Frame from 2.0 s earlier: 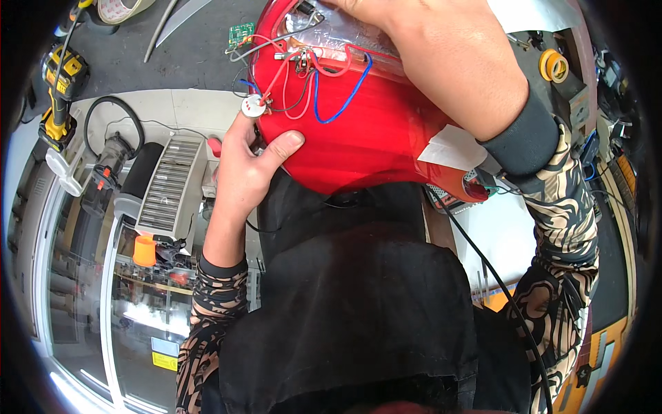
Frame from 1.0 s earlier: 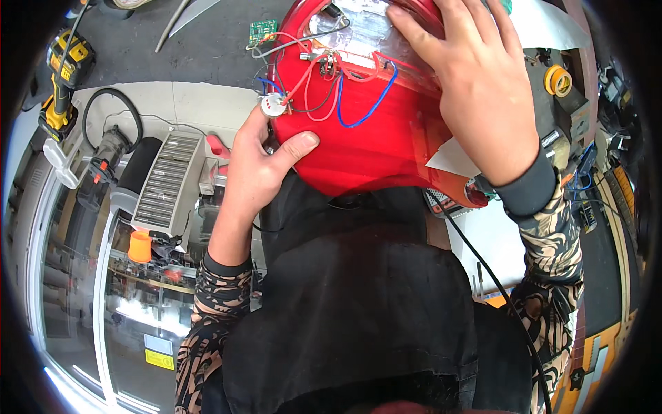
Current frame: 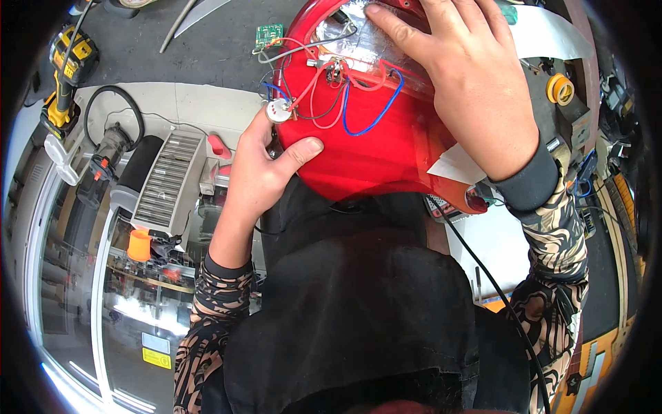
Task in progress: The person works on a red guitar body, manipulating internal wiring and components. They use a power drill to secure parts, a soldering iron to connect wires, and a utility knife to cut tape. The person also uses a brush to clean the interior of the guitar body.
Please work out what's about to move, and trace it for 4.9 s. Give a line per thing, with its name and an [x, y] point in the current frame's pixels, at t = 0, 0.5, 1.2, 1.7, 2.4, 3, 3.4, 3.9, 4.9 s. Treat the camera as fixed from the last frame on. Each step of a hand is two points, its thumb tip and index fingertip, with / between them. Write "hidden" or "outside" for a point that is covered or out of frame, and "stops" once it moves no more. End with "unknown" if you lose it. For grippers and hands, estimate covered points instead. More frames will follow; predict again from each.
right hand: [423, 48]/[396, 11] [439, 80]/[379, 42] [426, 48]/[359, 28] [439, 70]/[382, 43] [414, 53]/[346, 29] [419, 60]/[353, 29] [412, 76]/[375, 39] [426, 89]/[372, 29] [451, 105]/[363, 33]

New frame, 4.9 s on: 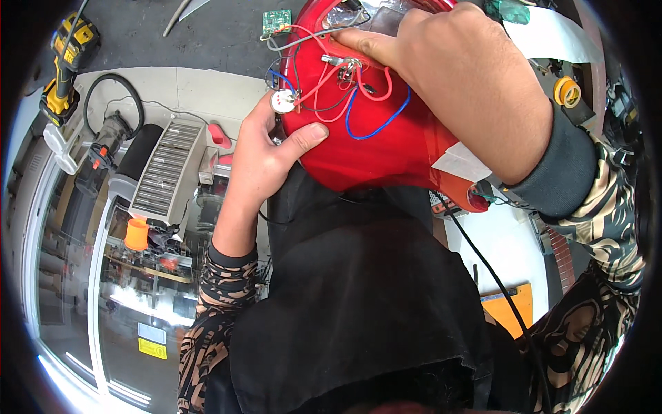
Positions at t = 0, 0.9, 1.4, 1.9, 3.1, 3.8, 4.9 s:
red guitar body: [381, 114] [389, 109] [391, 105] [388, 102] [386, 106] [387, 106] [374, 101]
left hand: [326, 129]/[313, 94] [326, 127]/[312, 92] [325, 120]/[313, 84] [326, 119]/[314, 83] [345, 115]/[334, 79] [335, 112]/[322, 82] [317, 106]/[304, 78]
right hand: [460, 104]/[378, 28] [448, 69]/[394, 39] [449, 72]/[482, 32] [420, 50]/[463, 27] [429, 54]/[409, 8] [420, 44]/[409, 22] [412, 43]/[394, 18]

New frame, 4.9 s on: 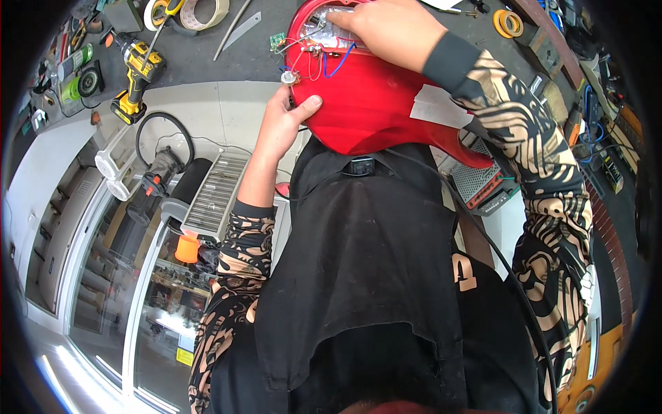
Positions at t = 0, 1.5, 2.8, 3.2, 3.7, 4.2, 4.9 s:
red guitar body: [367, 88] [364, 85] [388, 81] [385, 64] [379, 62] [376, 66] [383, 76]
left hand: [320, 96]/[311, 81] [312, 96]/[303, 77] [306, 103]/[303, 93] [200, 128]/[205, 116] [228, 167]/[222, 160] [230, 92]/[219, 78] outside
right hand: [362, 27]/[347, 17] [370, 24]/[325, 31] [457, 146]/[464, 145] [465, 125]/[445, 112] [469, 112]/[445, 99] [464, 138]/[440, 121] [461, 163]/[465, 153]

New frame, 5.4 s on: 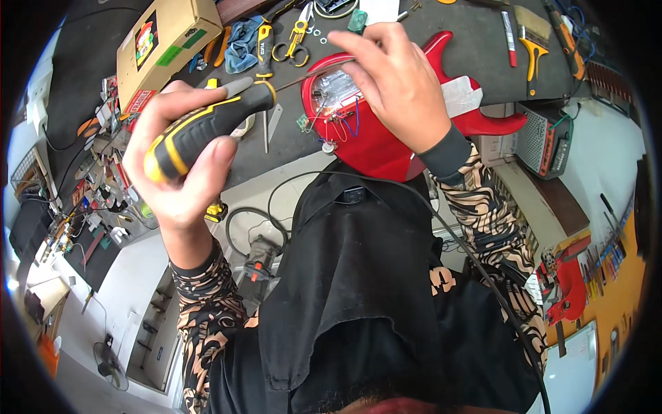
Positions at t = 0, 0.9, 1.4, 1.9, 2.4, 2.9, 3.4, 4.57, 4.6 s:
red guitar body: [388, 122] [403, 115] [390, 109] [390, 108] [392, 107] [392, 111] stops
yellow and black handled screwdriver: [233, 111] [363, 31] [357, 35] [364, 35] [370, 32] [375, 47] [376, 46] [371, 51] [372, 51]
left hand: [230, 142]/[212, 94] [360, 50]/[364, 34] [352, 54]/[340, 41] [357, 52]/[351, 40] [363, 49]/[357, 37] [357, 64]/[360, 47] [353, 59]/[362, 48] [354, 60]/[355, 49] [353, 60]/[355, 48]
right hand: [351, 72]/[340, 45] [350, 70]/[358, 53] [342, 79]/[352, 52] [340, 76]/[353, 54] [344, 72]/[354, 57] [343, 81]/[352, 67] [344, 80]/[352, 66] [345, 78]/[348, 61] [344, 77]/[348, 61]

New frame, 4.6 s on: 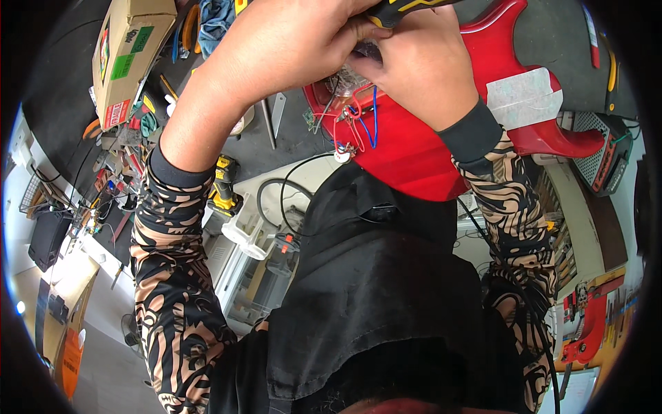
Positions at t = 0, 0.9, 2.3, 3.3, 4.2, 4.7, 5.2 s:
red guitar body: [426, 122] [420, 113] [432, 117] [429, 122] [405, 112] [394, 97] [410, 102]
yellow and black handled screwdriver: [391, 12] [200, 31] [377, 29] [386, 29] [217, 57] [326, 10] outside
left hand: [364, 28]/[363, 10] [262, 58]/[242, 16] [350, 61]/[362, 25] [363, 61]/[352, 36] [261, 81]/[226, 39] [329, 46]/[305, 16] [379, 2]/outside
right hand: [355, 55]/[360, 30] [369, 35]/[353, 11] [365, 77]/[367, 44] [371, 75]/[372, 50] [368, 53]/[319, 11] [403, 39]/[383, 12] [454, 49]/[441, 33]

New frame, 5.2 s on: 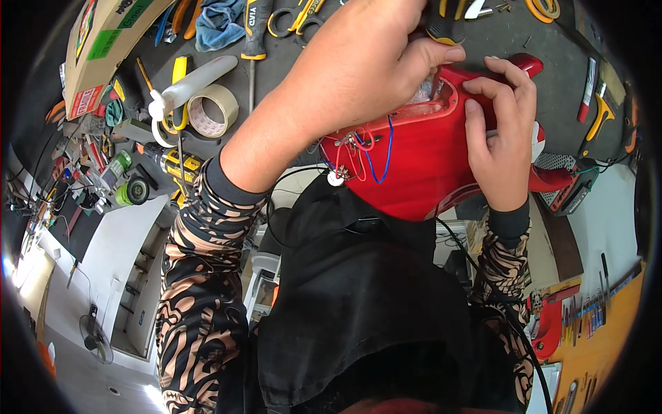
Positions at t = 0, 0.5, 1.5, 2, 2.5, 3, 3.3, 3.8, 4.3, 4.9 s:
red guitar body: [426, 143] [425, 141] [425, 139] [424, 137] [422, 135] [421, 132] [421, 130] [419, 132] [423, 134] [423, 140]
yellow and black handled screwdriver: [440, 26] [329, 48] [311, 66] [331, 62] [326, 61] [302, 54] [313, 56] [294, 40] [254, 63] [344, 169]
left hand: [442, 49]/outside [397, 79]/[369, 40] [390, 71]/[352, 47] [400, 74]/[367, 50] [397, 64]/[362, 42] [382, 58]/[340, 35] [383, 68]/[348, 44] [358, 55]/[319, 30] [315, 52]/[278, 19] [398, 123]/[380, 119]
right hand: [479, 104]/[475, 87] [476, 98]/[472, 75] [471, 90]/[468, 68] unknown

